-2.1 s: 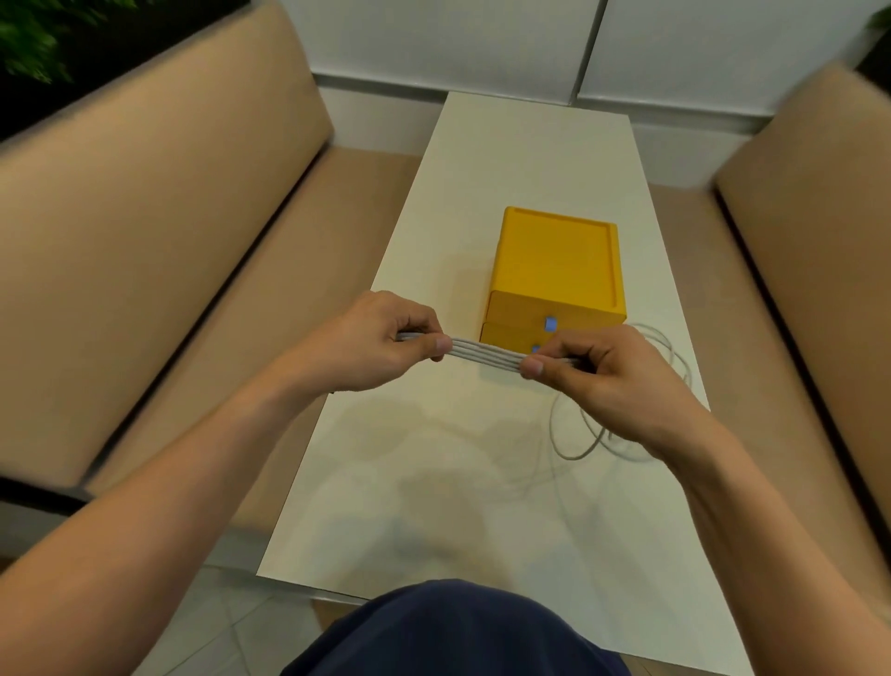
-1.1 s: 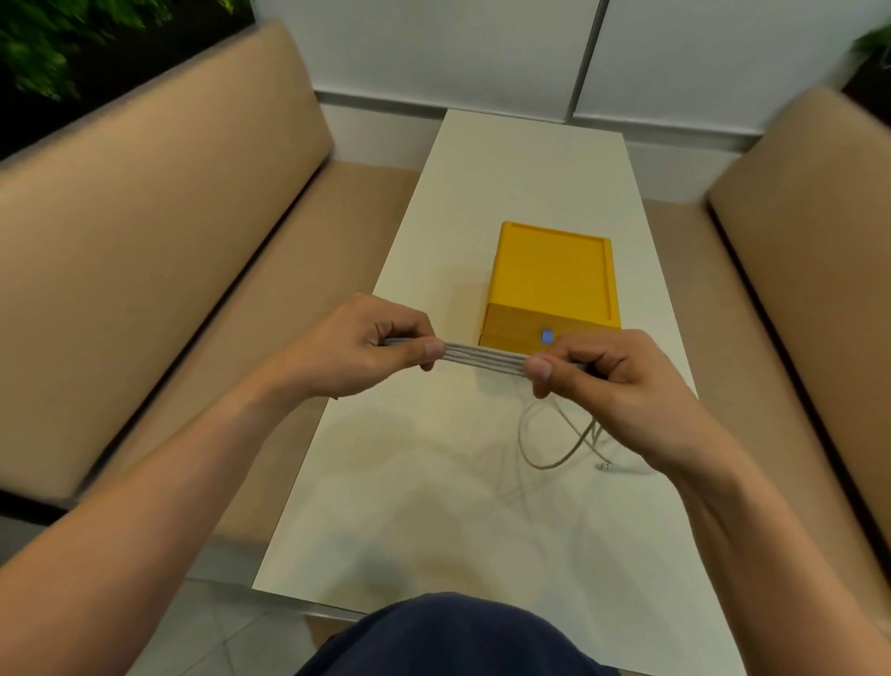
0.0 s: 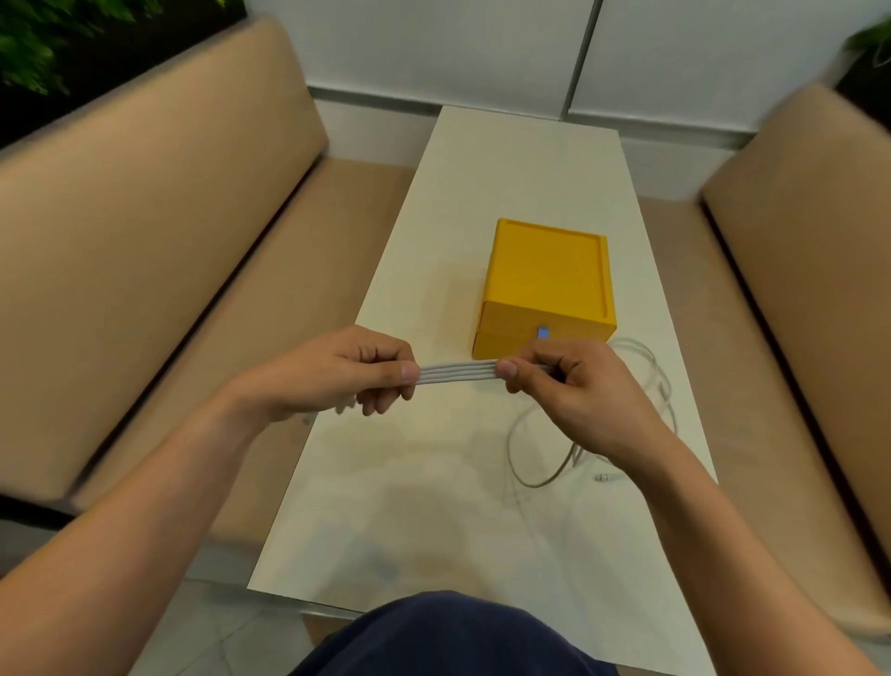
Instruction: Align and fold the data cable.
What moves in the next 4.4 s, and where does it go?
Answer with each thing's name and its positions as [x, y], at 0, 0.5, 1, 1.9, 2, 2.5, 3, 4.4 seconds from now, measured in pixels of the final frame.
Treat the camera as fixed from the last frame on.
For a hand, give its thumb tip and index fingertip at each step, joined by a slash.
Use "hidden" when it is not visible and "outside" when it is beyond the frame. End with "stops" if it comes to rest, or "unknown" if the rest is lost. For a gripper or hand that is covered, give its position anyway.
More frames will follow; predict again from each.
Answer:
bundle of white data cables: [459, 372] [475, 376] [525, 354] [456, 373] [455, 366] [480, 360] [457, 351] [459, 337]
left hand: [421, 371]/[403, 401] [463, 373]/[460, 402] [437, 340]/[414, 372] [427, 359]/[404, 387] [421, 349]/[400, 380] [447, 343]/[431, 374] [436, 323]/[415, 349] [426, 331]/[414, 360]
right hand: [503, 360]/[513, 392] [489, 369]/[497, 399] [603, 392]/[627, 409] [483, 393]/[473, 406] [490, 381]/[482, 402] [518, 359]/[520, 380] [484, 361]/[496, 391] [499, 323]/[510, 357]

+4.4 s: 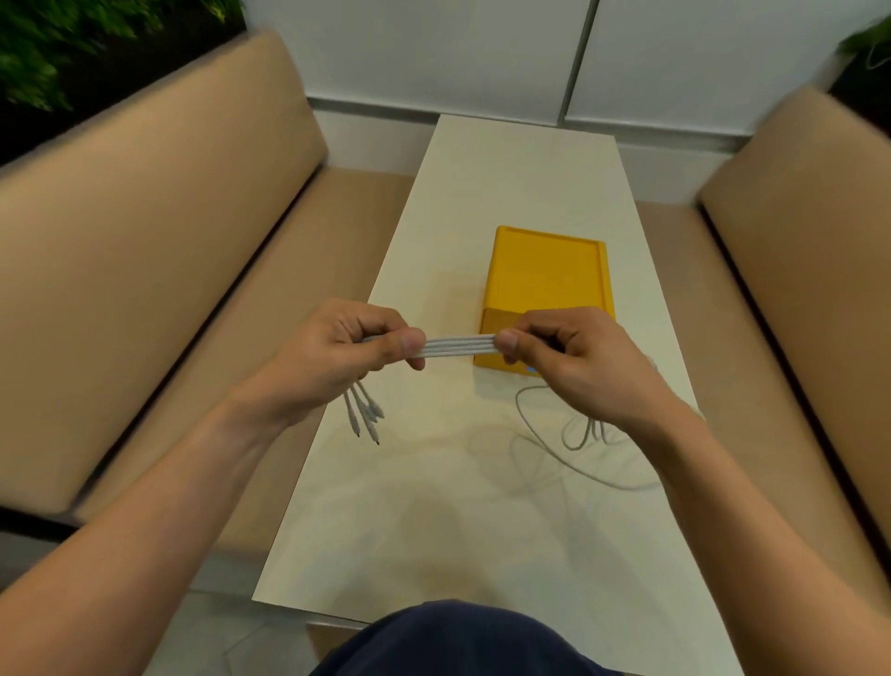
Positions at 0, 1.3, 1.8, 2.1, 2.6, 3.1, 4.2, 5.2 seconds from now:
bundle of white data cables: [461, 346] [498, 373] [498, 359] [494, 355] [501, 346] [506, 358] [499, 342] [487, 370]
left hand: [428, 340]/[417, 369] [480, 354]/[458, 394] [476, 347]/[458, 378] [469, 337]/[457, 357] [471, 328]/[456, 355] [473, 355]/[455, 376] [463, 315]/[454, 340] [474, 358]/[459, 396]
right hand: [500, 331]/[512, 366] [504, 388]/[498, 393] [514, 374]/[517, 381] [521, 365]/[518, 372] [536, 349]/[534, 358] [543, 349]/[545, 374] [535, 355]/[544, 390] [509, 358]/[510, 392]

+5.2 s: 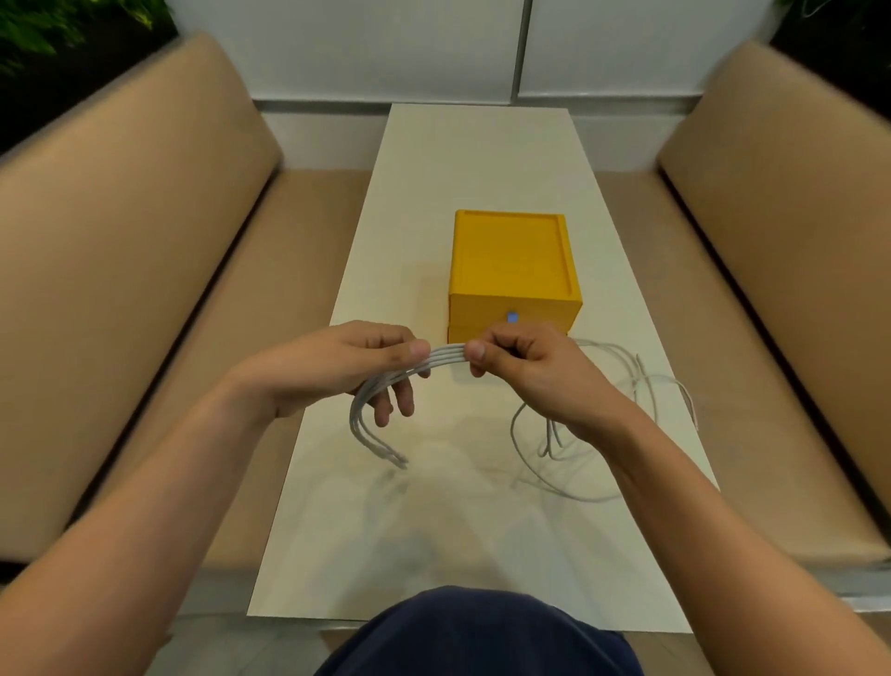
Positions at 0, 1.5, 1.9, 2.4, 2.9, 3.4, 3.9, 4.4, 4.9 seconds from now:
bundle of white data cables: [448, 355] [442, 380] [450, 388] [459, 374] [467, 367] [461, 358] [452, 370] [455, 352] [467, 341]
left hand: [432, 345]/[425, 385] [418, 369]/[403, 396] [429, 376]/[416, 404] [432, 363]/[414, 390] [439, 353]/[424, 382] [429, 349]/[416, 377] [420, 362]/[421, 386] [435, 352]/[413, 385] [438, 354]/[416, 385]
right hand: [470, 341]/[475, 374] [453, 397]/[445, 394] [465, 405]/[466, 400] [485, 401]/[481, 386] [500, 391]/[495, 378] [491, 369]/[478, 380] [481, 347]/[488, 386] [480, 339]/[488, 364] [496, 310]/[507, 350]

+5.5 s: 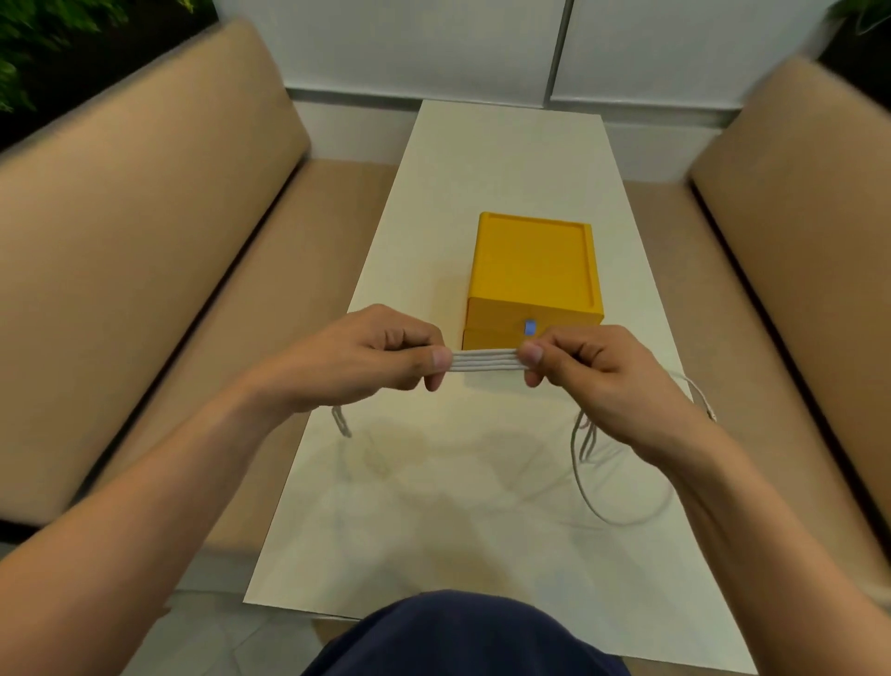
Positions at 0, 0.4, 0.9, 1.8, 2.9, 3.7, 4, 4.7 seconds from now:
bundle of white data cables: [486, 360] [465, 362] [484, 368] [475, 369] [478, 363] [483, 340] [468, 345] [474, 359]
left hand: [457, 350]/[431, 390] [445, 358]/[431, 392] [488, 347]/[467, 387] [453, 357]/[432, 390] [456, 343]/[416, 371] [457, 334]/[455, 371] [444, 318]/[440, 354] [449, 342]/[413, 379]
right hand: [523, 341]/[533, 385] [491, 343]/[498, 383] [491, 342]/[492, 387] [502, 368]/[499, 397] [507, 369]/[510, 398] [513, 323]/[507, 361] [484, 355]/[491, 402] [499, 370]/[498, 376]

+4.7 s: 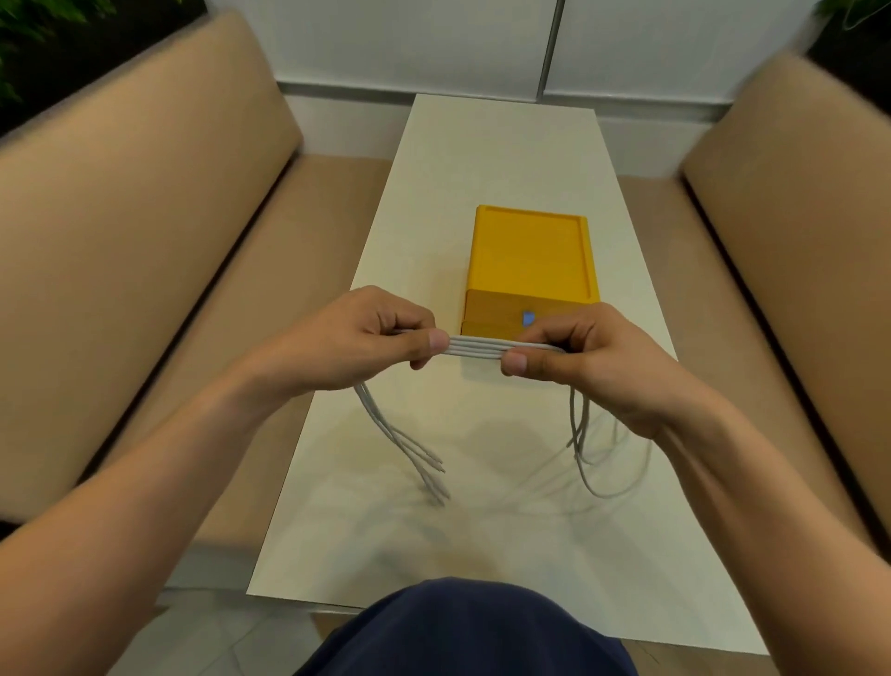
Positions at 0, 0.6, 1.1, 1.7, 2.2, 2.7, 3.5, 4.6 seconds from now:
bundle of white data cables: [477, 347] [490, 332] [473, 340] [489, 366] [509, 368] [519, 395] [476, 394] [481, 391]
left hand: [452, 330]/[417, 367] [475, 327]/[466, 356] [427, 317]/[409, 343] [450, 364]/[428, 392] [479, 373]/[473, 398] [471, 389]/[458, 408] [467, 396]/[445, 412] [463, 397]/[439, 412]
right hand: [503, 357]/[501, 364] [486, 339]/[499, 357] [505, 370]/[503, 391] [532, 365]/[528, 380] [540, 365]/[546, 390] [597, 422]/[599, 428] [493, 391]/[482, 392] [514, 383]/[485, 367]

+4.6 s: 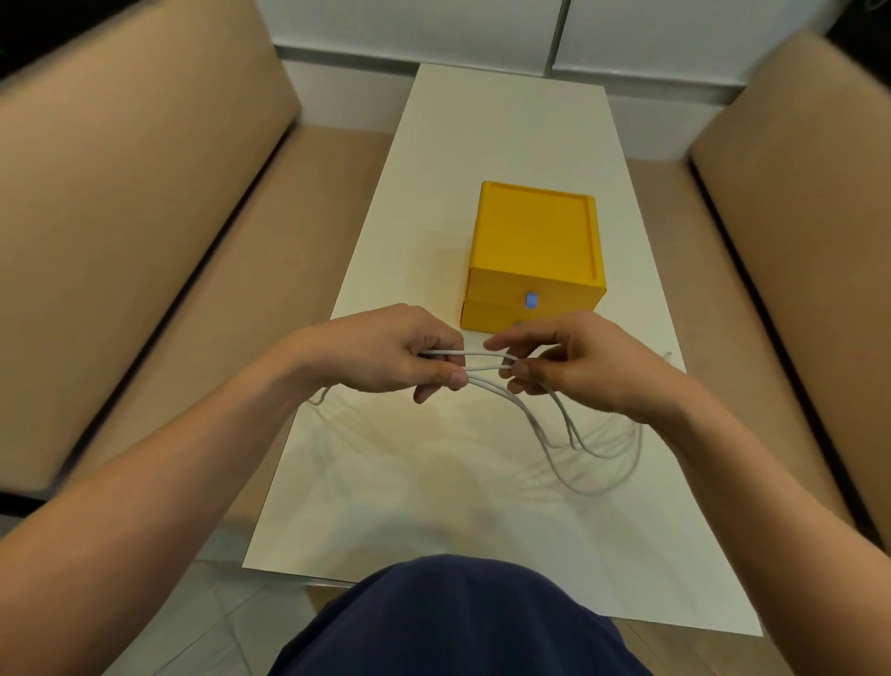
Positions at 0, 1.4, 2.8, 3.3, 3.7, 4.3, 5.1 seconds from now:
bundle of white data cables: [484, 371] [474, 331] [486, 350] [477, 331] [487, 327] [474, 308] [478, 308]
left hand: [466, 376]/[441, 390] [450, 326]/[428, 358] [461, 336]/[436, 365] [446, 319]/[417, 349] [450, 320]/[425, 355] [441, 284]/[429, 317] [447, 297]/[427, 325]
right hand: [517, 363]/[489, 346] [502, 337]/[516, 353] [511, 331]/[538, 380] [526, 341]/[522, 363] [533, 312]/[537, 352] [508, 314]/[516, 355] [517, 307]/[524, 336]

